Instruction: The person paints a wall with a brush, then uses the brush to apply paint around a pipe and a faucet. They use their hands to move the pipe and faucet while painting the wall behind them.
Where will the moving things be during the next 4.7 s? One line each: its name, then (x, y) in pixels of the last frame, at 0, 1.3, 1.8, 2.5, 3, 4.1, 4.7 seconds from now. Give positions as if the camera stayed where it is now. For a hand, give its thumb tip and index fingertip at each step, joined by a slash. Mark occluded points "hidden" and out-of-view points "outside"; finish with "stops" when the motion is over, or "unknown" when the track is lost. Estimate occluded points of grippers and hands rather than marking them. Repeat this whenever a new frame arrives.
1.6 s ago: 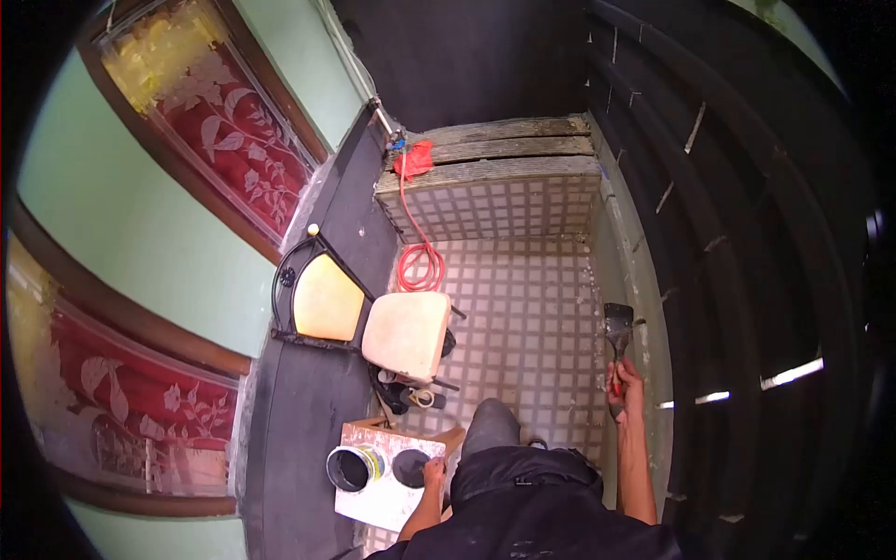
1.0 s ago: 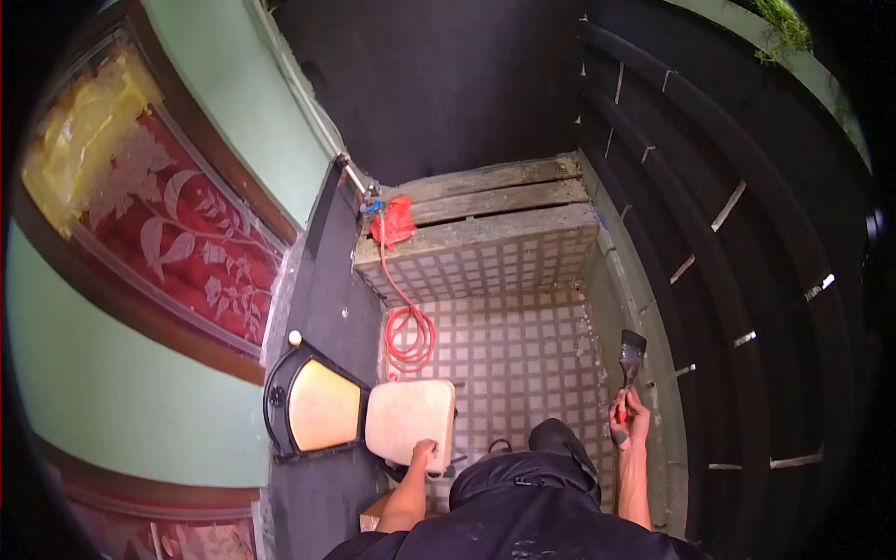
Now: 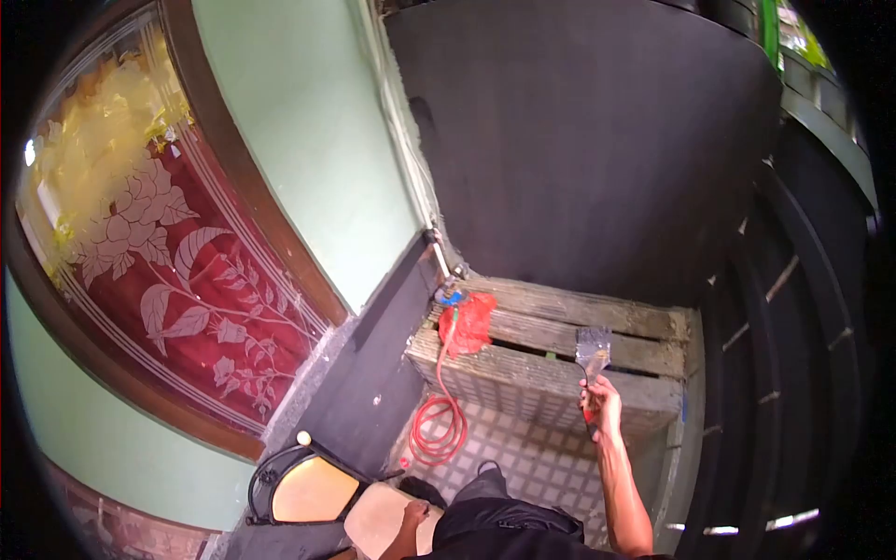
paintbrush with red-tipped handle: (592, 371) (394, 40) (386, 37) (390, 46) (392, 49) (392, 47) (391, 37)
left hand: (434, 507)/(432, 503) (355, 78)/(356, 62) (356, 79)/(355, 62) unknown
right hand: (593, 387)/(594, 372) (389, 46)/(396, 43) (388, 44)/(390, 41) (391, 53)/(395, 52) (394, 59)/(397, 59) (398, 55)/(401, 54) (395, 43)/(401, 40)

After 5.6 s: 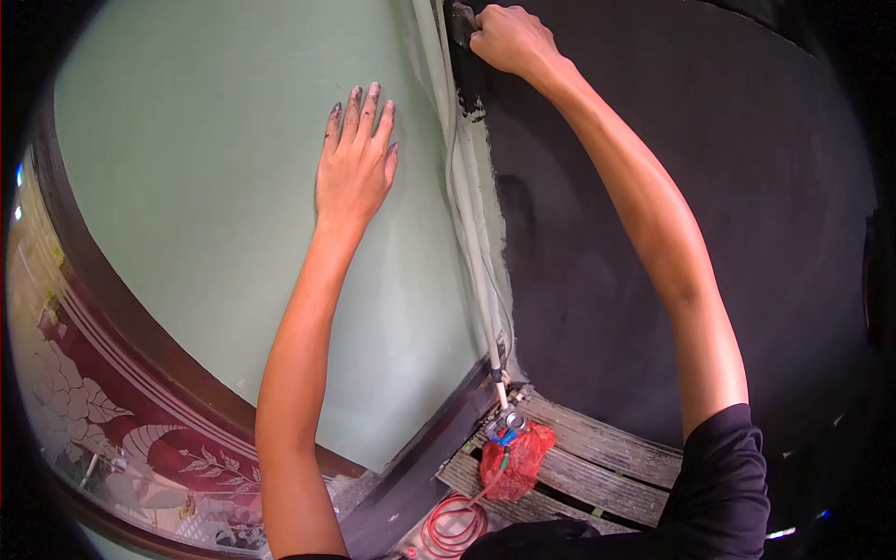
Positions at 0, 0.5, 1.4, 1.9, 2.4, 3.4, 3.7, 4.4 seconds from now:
paintbrush with red-tipped handle: (469, 22) (493, 144) (491, 120) (489, 121) (491, 145) (503, 187) (502, 231) (519, 273)
right hand: (483, 29)/(493, 32) (507, 159)/(509, 158) (484, 145)/(495, 148) (483, 140)/(492, 146) (487, 159)/(495, 165) (496, 207)/(502, 205) (494, 250)/(503, 248) (515, 288)/(521, 289)

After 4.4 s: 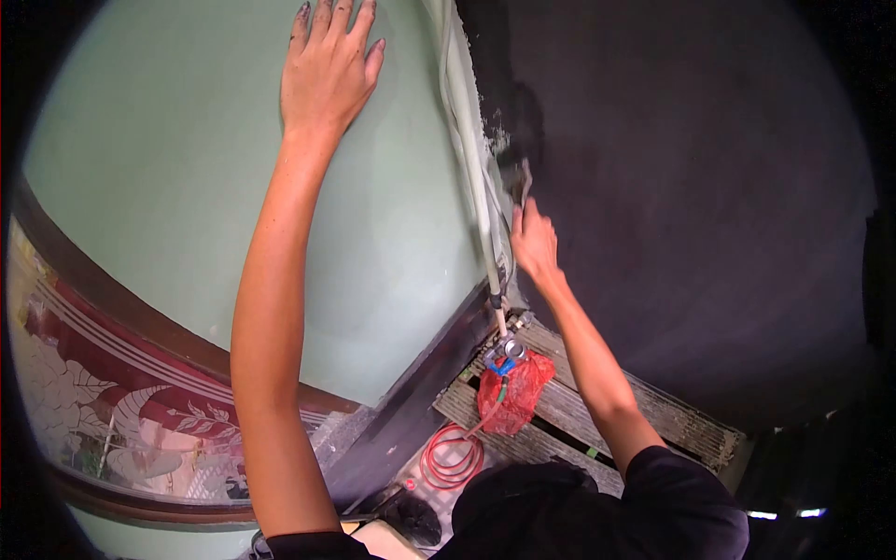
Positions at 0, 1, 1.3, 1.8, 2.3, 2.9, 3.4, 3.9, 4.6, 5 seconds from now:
paintbrush with red-tipped handle: (521, 190) (524, 160) (508, 134) (508, 199) (511, 212) (516, 222) (515, 241) (562, 272) (516, 218) (513, 244)
right hand: (516, 207)/(523, 208) (527, 188)/(531, 194) (506, 154)/(515, 149) (506, 219)/(509, 227) (513, 230)/(518, 234) (515, 238)/(521, 242) (514, 256)/(519, 262) (564, 287)/(565, 282) (519, 236)/(522, 231) (511, 264)/(518, 263)

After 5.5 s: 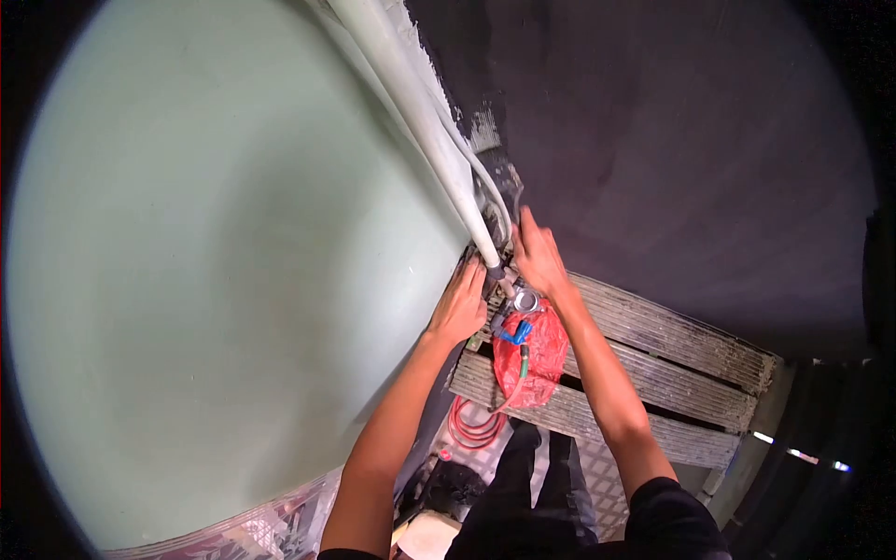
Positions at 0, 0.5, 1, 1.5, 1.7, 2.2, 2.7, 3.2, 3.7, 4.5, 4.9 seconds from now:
paintbrush with red-tipped handle: (508, 189) (506, 185) (520, 187) (518, 203) (526, 207) (495, 182) (507, 218) (509, 218) (518, 214) (498, 189) (497, 187)
left hand: (479, 298)/(480, 262) (488, 297)/(479, 262) (487, 296)/(479, 260) (493, 293)/(481, 261) (498, 284)/(483, 255) (496, 280)/(485, 258) (498, 281)/(486, 259) stops
right hand: (512, 226)/(520, 219) (505, 221)/(516, 216) (520, 223)/(530, 216) (525, 238)/(534, 231) (526, 233)/(530, 219) (495, 206)/(510, 205) (497, 244)/(510, 240) (497, 242)/(505, 238) (529, 233)/(531, 224) (500, 209)/(506, 204) (493, 205)/(506, 210)

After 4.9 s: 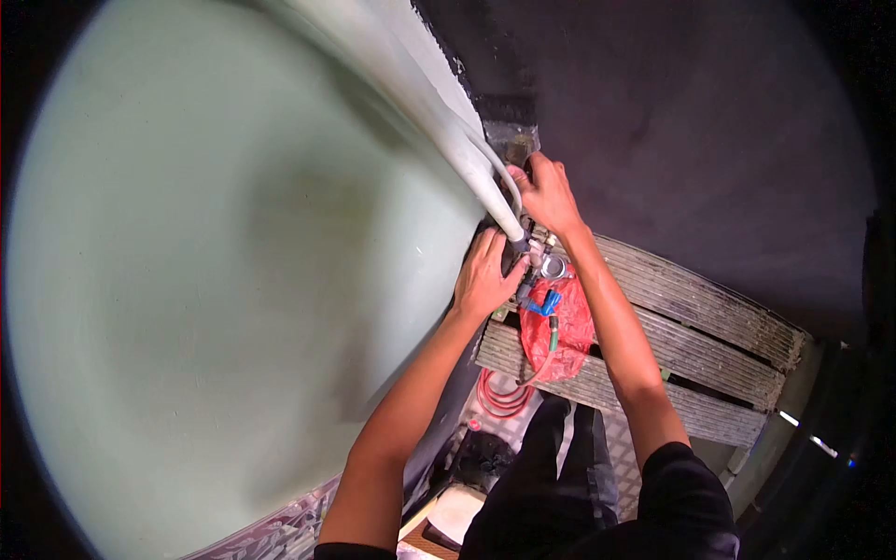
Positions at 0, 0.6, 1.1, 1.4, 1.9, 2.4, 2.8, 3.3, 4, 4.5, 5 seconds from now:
paintbrush with red-tipped handle: (515, 147) (523, 163) (540, 175) (546, 167) (539, 165) (540, 183) (553, 210) (534, 184) (527, 180) (543, 191) (549, 196)
right hand: (512, 168)/(527, 173) (516, 186)/(531, 188) (530, 195)/(544, 199) (536, 187)/(550, 191) (537, 188)/(545, 180) (538, 206)/(549, 205) (571, 225)/(572, 217) (532, 201)/(539, 183) (519, 198)/(534, 204) (540, 213)/(552, 208) (551, 220)/(560, 217)

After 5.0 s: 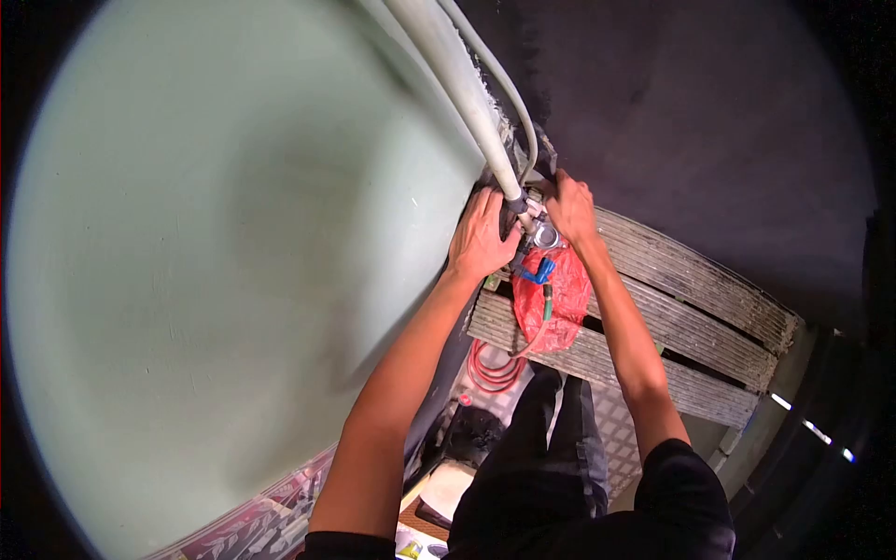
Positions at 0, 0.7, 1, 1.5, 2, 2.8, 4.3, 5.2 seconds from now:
paintbrush with red-tipped handle: (546, 160) (531, 120) (531, 122) (523, 94) (524, 105) (513, 24) (540, 63) (501, 50)
right hand: (548, 183)/(557, 181) (535, 152)/(550, 137) (537, 165)/(552, 145) (539, 137)/(545, 127) (533, 131)/(546, 123) (545, 77)/(557, 72) (565, 111)/(576, 100) (523, 102)/(535, 87)

